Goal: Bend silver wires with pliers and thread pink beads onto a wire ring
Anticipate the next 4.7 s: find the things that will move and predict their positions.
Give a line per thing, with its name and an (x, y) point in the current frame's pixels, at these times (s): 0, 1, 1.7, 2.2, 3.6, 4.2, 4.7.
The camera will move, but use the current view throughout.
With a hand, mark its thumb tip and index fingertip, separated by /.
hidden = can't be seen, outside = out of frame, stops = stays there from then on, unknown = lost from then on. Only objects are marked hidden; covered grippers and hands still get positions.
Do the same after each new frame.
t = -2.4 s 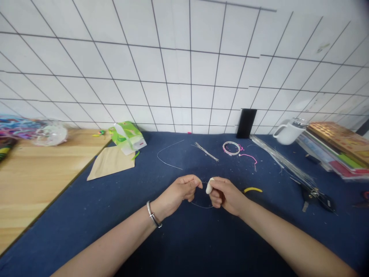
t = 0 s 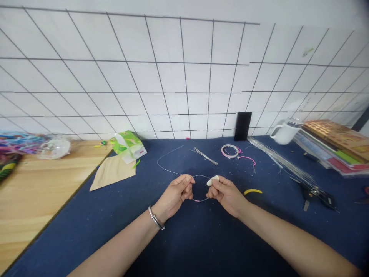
silver wire ring with pink beads: (200, 189) hidden (185, 200) (181, 199) (184, 193) stops
left hand: (190, 178)/(194, 182) (210, 206)/(215, 188) (183, 220)/(183, 186) unknown
right hand: (215, 181)/(212, 185) (217, 181)/(213, 183) (191, 219)/(190, 184) (185, 215)/(183, 182) (194, 198)/(191, 177) (197, 192)/(191, 185) (197, 193)/(192, 186)

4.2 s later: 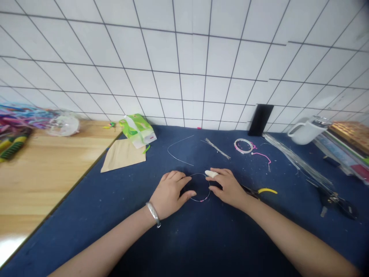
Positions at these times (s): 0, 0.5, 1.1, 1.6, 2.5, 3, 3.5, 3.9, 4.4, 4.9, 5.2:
silver wire ring with pink beads: (198, 187) (198, 187) (198, 186) (200, 186) (202, 184) (203, 189) (203, 185) (203, 185) (202, 188) (199, 175) (199, 175)
left hand: (194, 191)/(194, 178) (199, 172)/(197, 173) (197, 171)/(195, 173) (197, 173)/(197, 170) (194, 183)/(200, 175) (198, 177)/(198, 177) (197, 174)/(199, 173) (199, 173)/(199, 181) (199, 180)/(198, 184) (189, 164)/(191, 169) (188, 163)/(190, 170)
right hand: (212, 187)/(206, 178) (212, 187)/(206, 180) (211, 186)/(207, 181) (214, 184)/(210, 175) (208, 177)/(205, 170) (209, 177)/(206, 174) (209, 172)/(205, 165) (209, 169)/(203, 164) (207, 177)/(202, 163) (214, 164)/(205, 165) (214, 165)/(207, 168)

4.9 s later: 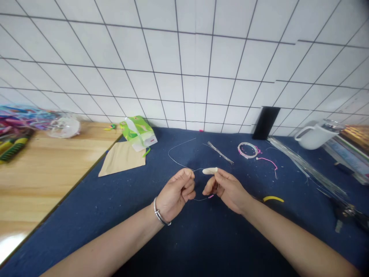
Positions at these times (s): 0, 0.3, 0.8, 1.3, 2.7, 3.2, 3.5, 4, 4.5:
silver wire ring with pink beads: (201, 185) (200, 185) (200, 185) (203, 193) (203, 195) stops
left hand: (190, 172)/(192, 178) (189, 171)/(191, 179) (187, 170)/(190, 178) (197, 185)/(201, 179) (199, 215)/(205, 182) (198, 214)/(204, 185) (198, 215)/(206, 185) (197, 214)/(206, 183) (195, 213)/(205, 184)
right hand: (218, 173)/(208, 173) (217, 174)/(210, 177) (216, 174)/(208, 177) (213, 184)/(212, 182) (208, 214)/(201, 178) (207, 217)/(201, 178) (208, 214)/(200, 180) (210, 214)/(204, 169) (211, 215)/(203, 171)

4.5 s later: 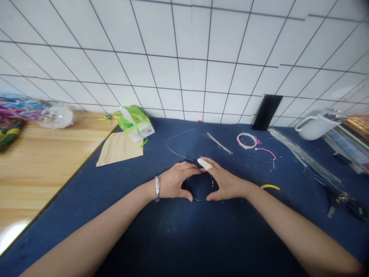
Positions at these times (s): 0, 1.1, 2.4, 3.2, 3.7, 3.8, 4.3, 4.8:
silver wire ring with pink beads: (199, 185) (206, 186) (209, 187) stops
left hand: (193, 200)/(203, 173) (202, 199)/(205, 176) unknown
right hand: (209, 202)/(202, 160) (217, 207)/(207, 166) (214, 203)/(211, 165) (215, 200)/(210, 167) stops

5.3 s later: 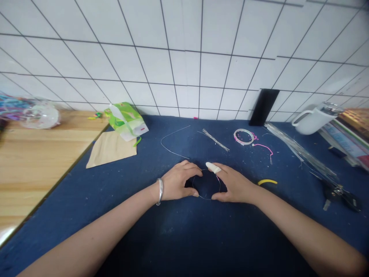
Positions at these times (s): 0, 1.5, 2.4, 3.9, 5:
silver wire ring with pink beads: (206, 185) (208, 185) (209, 189) (209, 192) (209, 198)
left hand: (199, 196)/(205, 177) (199, 199)/(206, 176) (199, 200)/(206, 178) (199, 183)/(199, 177) (204, 184)/(202, 185)
right hand: (214, 199)/(209, 164) (216, 202)/(210, 166) (220, 200)/(212, 168) (220, 191)/(215, 175) (221, 188)/(220, 187)

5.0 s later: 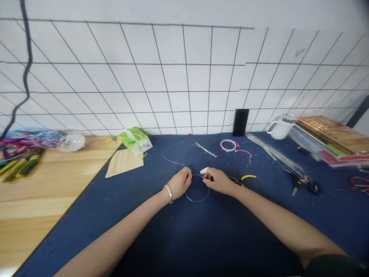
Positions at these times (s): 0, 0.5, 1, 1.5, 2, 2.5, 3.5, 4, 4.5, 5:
silver wire ring with pink beads: (197, 188) (203, 175) (204, 175) (204, 180) (203, 182) (203, 182) (203, 182) (204, 182) (204, 182) (201, 180)
left hand: (193, 177)/(192, 178) (195, 165)/(198, 170) (196, 166)/(197, 172) (198, 175)/(199, 176) (196, 187)/(200, 171) (197, 188)/(201, 173) (197, 189)/(197, 178) (201, 191)/(197, 178) (198, 189)/(196, 175) (197, 185)/(195, 173)
right hand: (206, 180)/(205, 180) (207, 162)/(207, 167) (206, 162)/(207, 167) (205, 169)/(206, 173) (213, 188)/(207, 170) (212, 188)/(207, 170) (212, 184)/(213, 179) (209, 195)/(206, 176) (214, 187)/(211, 175) (211, 183)/(211, 173)

